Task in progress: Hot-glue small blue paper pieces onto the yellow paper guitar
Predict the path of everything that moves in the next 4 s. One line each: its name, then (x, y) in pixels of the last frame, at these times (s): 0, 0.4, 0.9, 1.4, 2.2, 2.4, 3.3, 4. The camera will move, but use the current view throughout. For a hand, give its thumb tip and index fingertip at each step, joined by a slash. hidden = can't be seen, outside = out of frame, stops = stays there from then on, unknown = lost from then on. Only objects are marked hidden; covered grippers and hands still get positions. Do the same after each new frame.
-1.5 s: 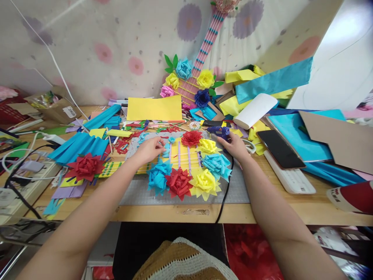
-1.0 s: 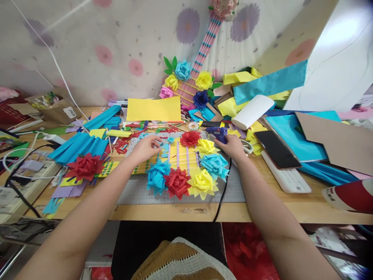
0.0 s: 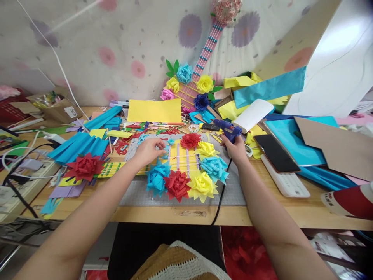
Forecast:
dark blue hot glue gun: (228, 128) (217, 137) (204, 138) (198, 139) (198, 139) (198, 139) hidden (217, 132)
small blue paper piece: hidden (169, 143) (171, 142) (172, 142) (172, 142) (172, 142) (172, 142) (158, 141)
left hand: (165, 151)/(164, 148) (169, 145)/(169, 147) (168, 146)/(169, 150) (170, 147)/(170, 150) (170, 148)/(170, 150) (170, 147)/(170, 150) (170, 146)/(171, 149) (157, 143)/(155, 144)
right hand: (220, 135)/(224, 136) (212, 143)/(214, 143) (199, 147)/(200, 143) (193, 148)/(192, 143) stops

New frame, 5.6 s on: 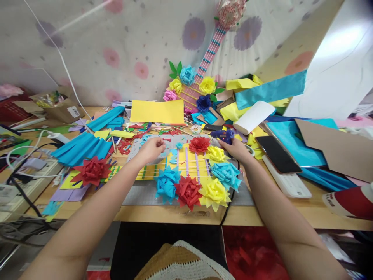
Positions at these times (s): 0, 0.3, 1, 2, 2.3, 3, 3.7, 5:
small blue paper piece: (166, 142) (169, 141) (177, 138) (181, 143) (177, 145) (175, 146) (175, 146) hidden
left hand: (165, 147)/(164, 148) (171, 147)/(171, 139) (176, 147)/(178, 128) (183, 146)/(184, 144) (179, 146)/(181, 147) (178, 147)/(180, 148) (178, 147)/(180, 147) (162, 165)/(161, 153)
right hand: (216, 141)/(220, 145) (219, 141)/(223, 136) (180, 147)/(176, 139) (189, 133)/(188, 131) (185, 139)/(183, 137) (183, 143)/(180, 142) (180, 135)/(178, 142) (202, 132)/(201, 133)

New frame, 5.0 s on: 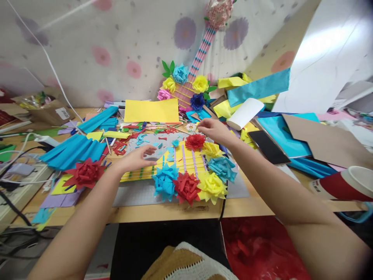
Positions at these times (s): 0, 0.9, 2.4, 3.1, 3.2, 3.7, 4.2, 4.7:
dark blue hot glue gun: (217, 135) (217, 135) (216, 134) (200, 129) (198, 130) (196, 131) (197, 130) (200, 129)
small blue paper piece: hidden hidden (160, 146) (170, 145) stops
left hand: (160, 163)/(158, 152) (148, 191)/(152, 169) (166, 140)/(163, 139) (172, 141)/(168, 139) (171, 141)/(168, 140) (171, 142)/(169, 141) (171, 142)/(171, 141) (173, 141)/(167, 138)
right hand: (198, 129)/(197, 131) (230, 137)/(229, 136) (212, 138)/(217, 142) (196, 137)/(196, 135) (195, 137)/(194, 135) (194, 139)/(193, 138) (194, 138)/(193, 136) (198, 138)/(199, 137)

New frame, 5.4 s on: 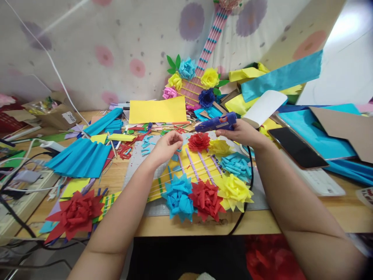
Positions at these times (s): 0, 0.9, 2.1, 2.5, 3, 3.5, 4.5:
dark blue hot glue gun: (219, 124) (247, 106) (249, 103) (247, 103) (248, 103) (248, 103) (236, 109)
small blue paper piece: (179, 150) (177, 157) hidden hidden hidden hidden (175, 158)
left hand: (184, 144)/(182, 142) (177, 153)/(176, 154) (178, 152)/(179, 147) (179, 151)/(182, 141) (177, 153)/(179, 137) (178, 151)/(179, 138) (167, 156)/(168, 148)
right hand: (215, 134)/(214, 133) (237, 114)/(239, 122) (238, 110)/(241, 120) (237, 110)/(241, 120) (237, 109)/(241, 120) (237, 110)/(242, 120) (228, 116)/(231, 125)

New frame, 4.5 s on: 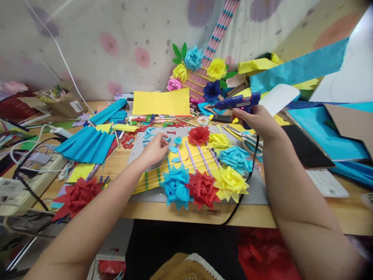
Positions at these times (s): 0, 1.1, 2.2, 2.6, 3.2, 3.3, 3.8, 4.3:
dark blue hot glue gun: (240, 102) (236, 105) (232, 106) (229, 107) (229, 107) (229, 108) (229, 107) hidden
small blue paper scrap: (175, 160) (176, 160) (176, 160) (176, 159) (175, 159) (175, 159) (174, 156) (170, 141)
left hand: (167, 147)/(168, 140) (175, 161)/(176, 160) (172, 160)/(175, 160) (172, 161)/(175, 159) (172, 159)/(174, 160) (172, 158)/(174, 160) (173, 155)/(172, 157) (171, 147)/(169, 149)
right hand: (230, 110)/(233, 119) (227, 112)/(231, 121) (225, 114)/(229, 122) (223, 115)/(227, 122) stops

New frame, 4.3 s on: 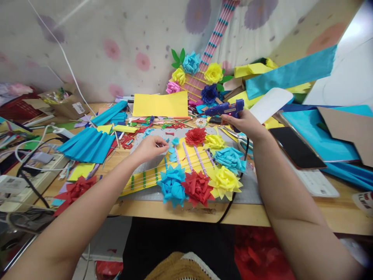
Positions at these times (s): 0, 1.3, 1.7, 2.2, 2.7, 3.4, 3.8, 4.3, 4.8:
dark blue hot glue gun: hidden (210, 128) (210, 128) (211, 127) (226, 113) (229, 111) (229, 111) stops
small blue paper scrap: (168, 142) (181, 141) (182, 140) (183, 141) (172, 145) stops
left hand: (169, 148)/(167, 150) (182, 145)/(179, 140) (183, 145)/(179, 140) (185, 145)/(180, 140) (171, 151)/(170, 147) (172, 151)/(172, 148) (174, 149)/(172, 147) (176, 150)/(173, 148) (177, 149)/(167, 142)

